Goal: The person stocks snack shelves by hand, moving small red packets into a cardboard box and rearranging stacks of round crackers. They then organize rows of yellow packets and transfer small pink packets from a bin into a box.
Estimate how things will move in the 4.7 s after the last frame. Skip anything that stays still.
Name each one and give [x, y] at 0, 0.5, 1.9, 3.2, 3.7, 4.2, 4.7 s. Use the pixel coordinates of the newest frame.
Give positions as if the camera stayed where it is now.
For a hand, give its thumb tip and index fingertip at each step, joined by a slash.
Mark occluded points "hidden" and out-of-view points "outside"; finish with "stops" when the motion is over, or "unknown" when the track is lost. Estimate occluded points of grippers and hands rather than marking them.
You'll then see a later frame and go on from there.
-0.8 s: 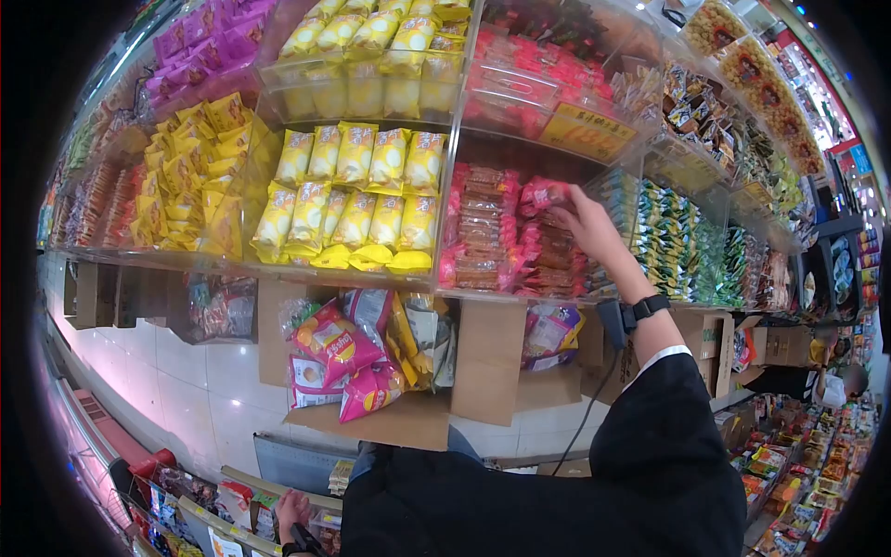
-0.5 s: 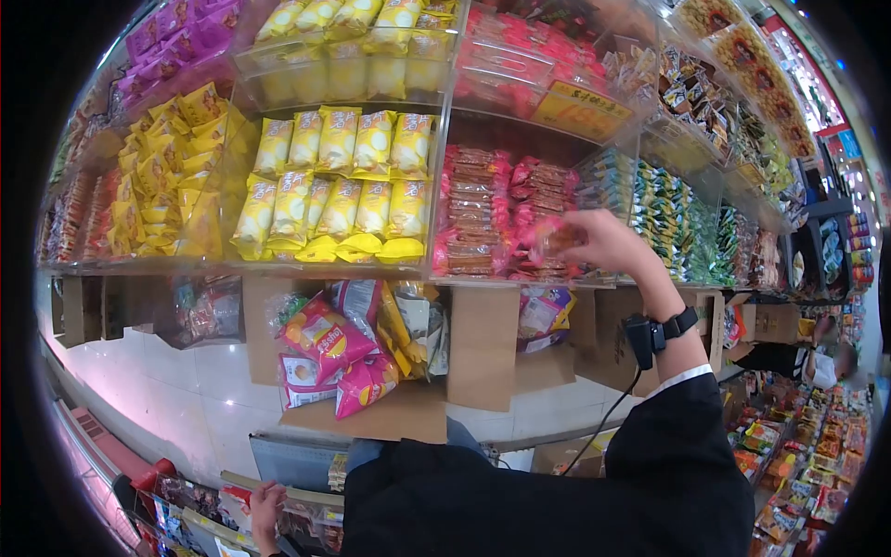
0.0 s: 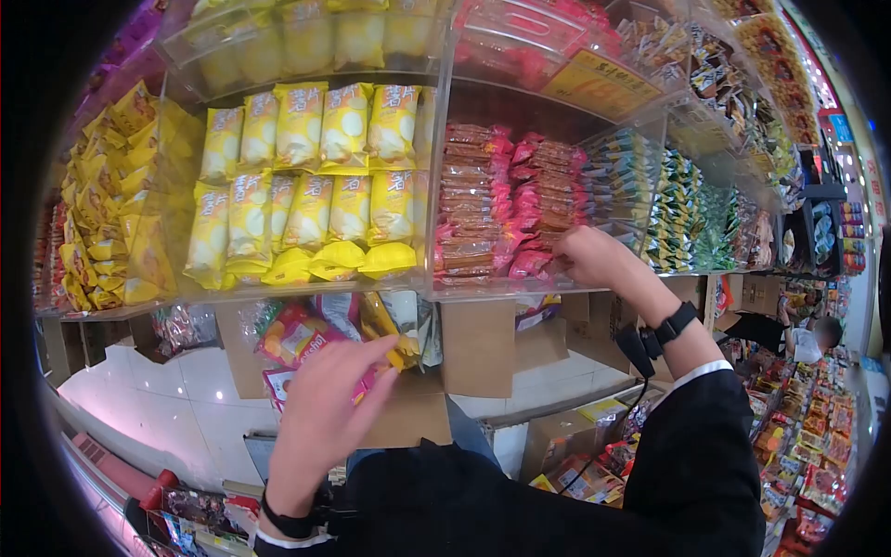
left hand: [384, 376]/[383, 342] [447, 214]/[453, 207] [444, 216]/[451, 219] [444, 213]/[451, 222] [445, 221]/[451, 222] [198, 481]/[190, 451] [260, 487]/[257, 472]
right hand: [571, 273]/[564, 265] [571, 272]/[566, 269] [576, 271]/[573, 265] [511, 273]/[507, 270] [550, 259]/[539, 249] [463, 425]/[465, 404] [437, 436]/[439, 418]

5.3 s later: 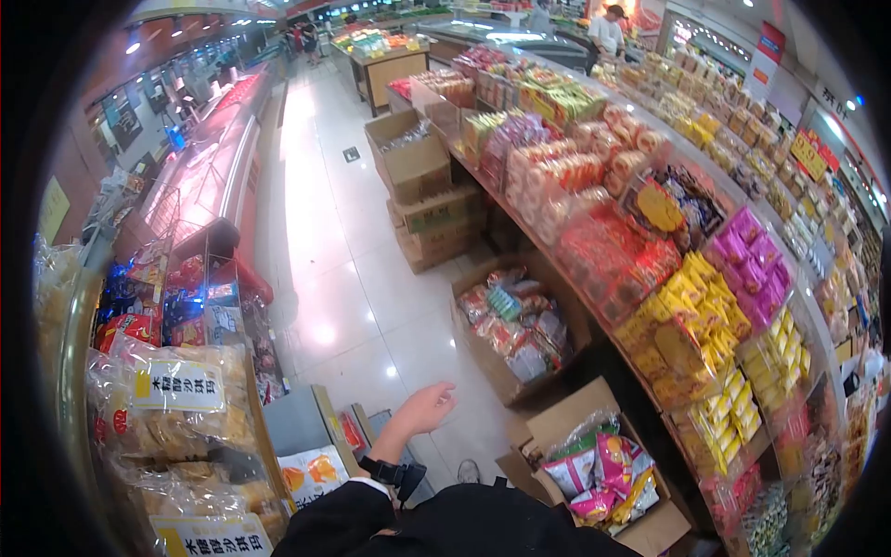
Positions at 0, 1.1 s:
left hand: [455, 402]/[452, 389] [330, 253]/[327, 254]
right hand: [585, 524]/[584, 522] [510, 322]/[511, 323]

